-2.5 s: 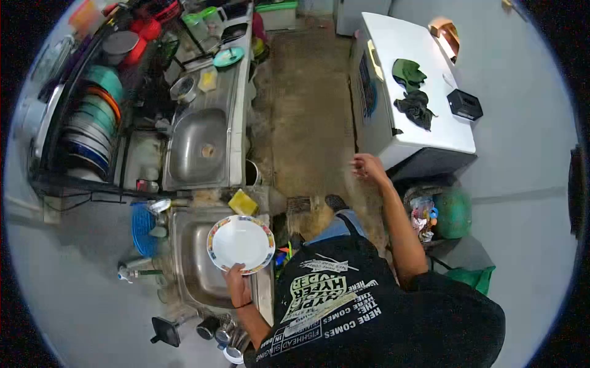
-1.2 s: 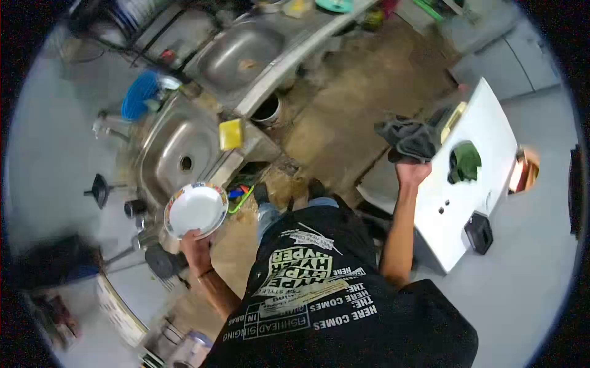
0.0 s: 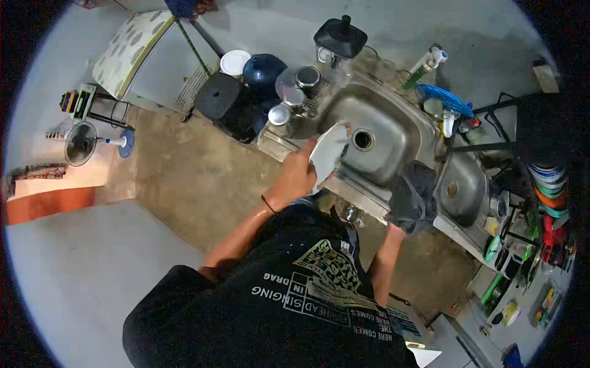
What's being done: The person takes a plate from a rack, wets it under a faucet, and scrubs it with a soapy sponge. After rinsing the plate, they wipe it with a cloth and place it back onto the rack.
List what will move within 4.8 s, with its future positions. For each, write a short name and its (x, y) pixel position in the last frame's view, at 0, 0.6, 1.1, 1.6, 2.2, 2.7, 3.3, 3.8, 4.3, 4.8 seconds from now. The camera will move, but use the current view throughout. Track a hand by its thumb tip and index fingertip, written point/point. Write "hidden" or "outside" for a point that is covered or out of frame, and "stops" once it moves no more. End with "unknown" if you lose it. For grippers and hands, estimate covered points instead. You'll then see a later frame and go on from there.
white plate with colorful rim: (329, 155) (372, 149) (410, 170) (397, 150) (410, 146) (427, 151) (444, 162) (420, 161) (418, 149) (413, 148)
dark gray cloth: (412, 196) (435, 188) (438, 156) (418, 150) (436, 157) (429, 166) hidden hidden (433, 201) (446, 198)
left hand: (311, 165)/(317, 139) (352, 163)/(356, 150) (384, 190)/(396, 169) (373, 180)/(378, 150) (391, 173)/(402, 137) (406, 182)/(419, 136) (417, 189)/(456, 182) (386, 133)/(395, 124) (384, 116)/(413, 125) (380, 127)/(388, 125)
right hand: (406, 196)/(403, 189) (389, 192)/(401, 181) (409, 155)/(413, 142) (393, 168)/(389, 172) (411, 164)/(411, 169) (409, 165)/(398, 164) (474, 185)/(461, 153) (442, 192)/(434, 164) (433, 169)/(422, 157) (423, 185)/(424, 170)

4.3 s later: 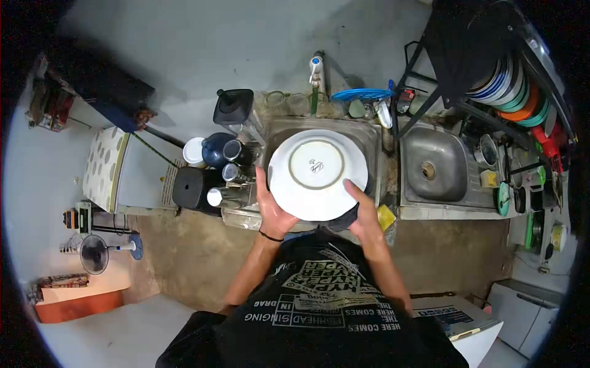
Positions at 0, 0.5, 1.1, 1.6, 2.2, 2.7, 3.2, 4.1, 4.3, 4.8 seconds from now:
white plate with colorful rim: (317, 175) (316, 175) (283, 190) (273, 184) (302, 191) (282, 188) (279, 177) (313, 175) (319, 175) (319, 170)
dark gray cloth: (343, 219) (359, 210) (311, 202) (338, 174) (309, 156) (307, 166) (303, 174) (356, 192) (351, 199) (371, 147)
left hand: (261, 170)/(298, 157) (271, 177)/(286, 167) (298, 183)/(314, 168) (294, 185)/(299, 164) (310, 196)/(309, 175) (299, 197)/(305, 179) (298, 178)/(309, 166) (254, 161)/(287, 152) (271, 161)/(293, 152) unknown
right hand: (346, 183)/(337, 176) (340, 204)/(345, 187) (314, 204)/(310, 187) (342, 187)/(324, 172) (271, 192)/(276, 182) (287, 208)/(286, 194) (291, 195)/(295, 186) (348, 164)/(344, 160) (371, 156)/(366, 158) (355, 165)/(360, 151)

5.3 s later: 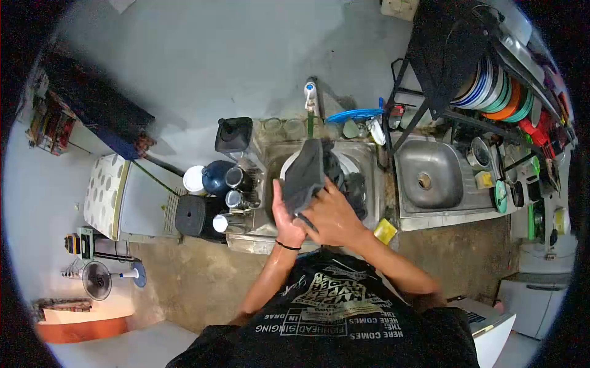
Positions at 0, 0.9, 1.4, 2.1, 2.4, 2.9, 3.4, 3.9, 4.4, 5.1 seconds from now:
white plate with colorful rim: (321, 184) (283, 167) (295, 167) (312, 182) (316, 186) (322, 193) (316, 184) (317, 187) (318, 190) (303, 194)
dark gray cloth: (318, 179) (332, 178) (299, 188) (364, 162) (323, 182) (328, 145) (274, 31) (300, 187) (287, 195) (349, 171)
left hand: (276, 183)/(301, 170) (250, 180)/(276, 158) (275, 177)/(296, 165) (279, 177)/(298, 165) (282, 180)/(306, 168) (288, 182)/(308, 170) (281, 178)/(299, 166) (285, 185)/(295, 167) (285, 192)/(297, 171) (273, 186)/(297, 176)
right hand: (302, 223)/(301, 206) (318, 199)/(317, 191) (279, 233)/(274, 213) (428, 133)/(381, 116) (332, 162)/(335, 163) (331, 102)/(333, 84) outside (322, 163)/(317, 155) (299, 231)/(281, 185) (375, 165)/(362, 162)

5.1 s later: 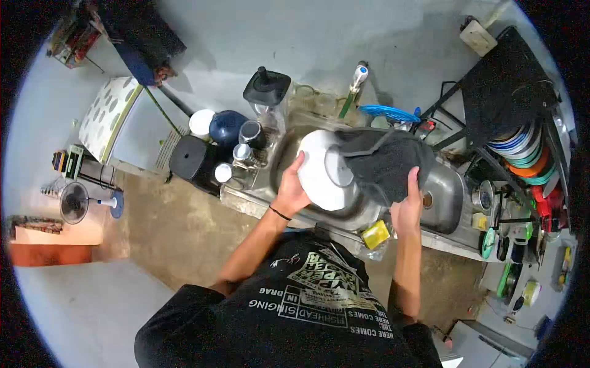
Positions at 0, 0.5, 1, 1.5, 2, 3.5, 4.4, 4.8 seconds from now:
white plate with colorful rim: (329, 170) (334, 178) (316, 165) (344, 168) (330, 170) (319, 150) (295, 172) (297, 177)
dark gray cloth: (383, 164) (353, 162) (358, 176) (376, 184) (367, 203) (371, 175) (318, 171) (292, 174)
left hand: (302, 151)/(327, 150) (323, 170)/(342, 173) (307, 156)/(332, 153) (339, 171)/(357, 170) (314, 158)/(338, 158) (287, 115)/(322, 129) (283, 136)/(307, 139) (278, 137)/(309, 143)
right hand: (412, 168)/(398, 160) (347, 177)/(363, 144) (356, 183)/(362, 181) (367, 185)/(377, 177) (386, 190)/(373, 183) (376, 167)/(375, 175) (314, 187)/(330, 184) (311, 156)/(329, 136)

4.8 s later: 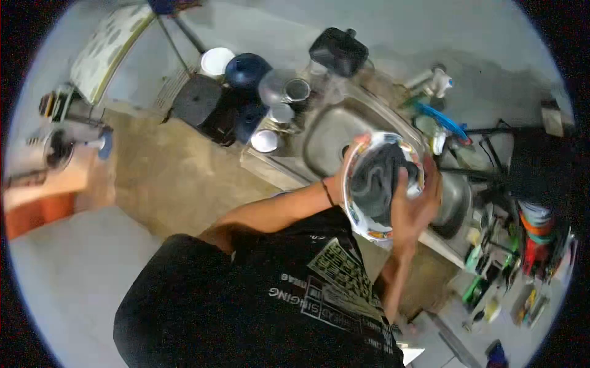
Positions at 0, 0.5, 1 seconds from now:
white plate with colorful rim: (383, 187) (391, 189) (378, 175)
dark gray cloth: (380, 182) (399, 166) (377, 198)
left hand: (370, 132)/(405, 153) (383, 142)/(412, 157) (355, 122)/(389, 137)
right hand: (409, 173)/(432, 159) (377, 182)/(413, 160) (410, 192)/(394, 187)

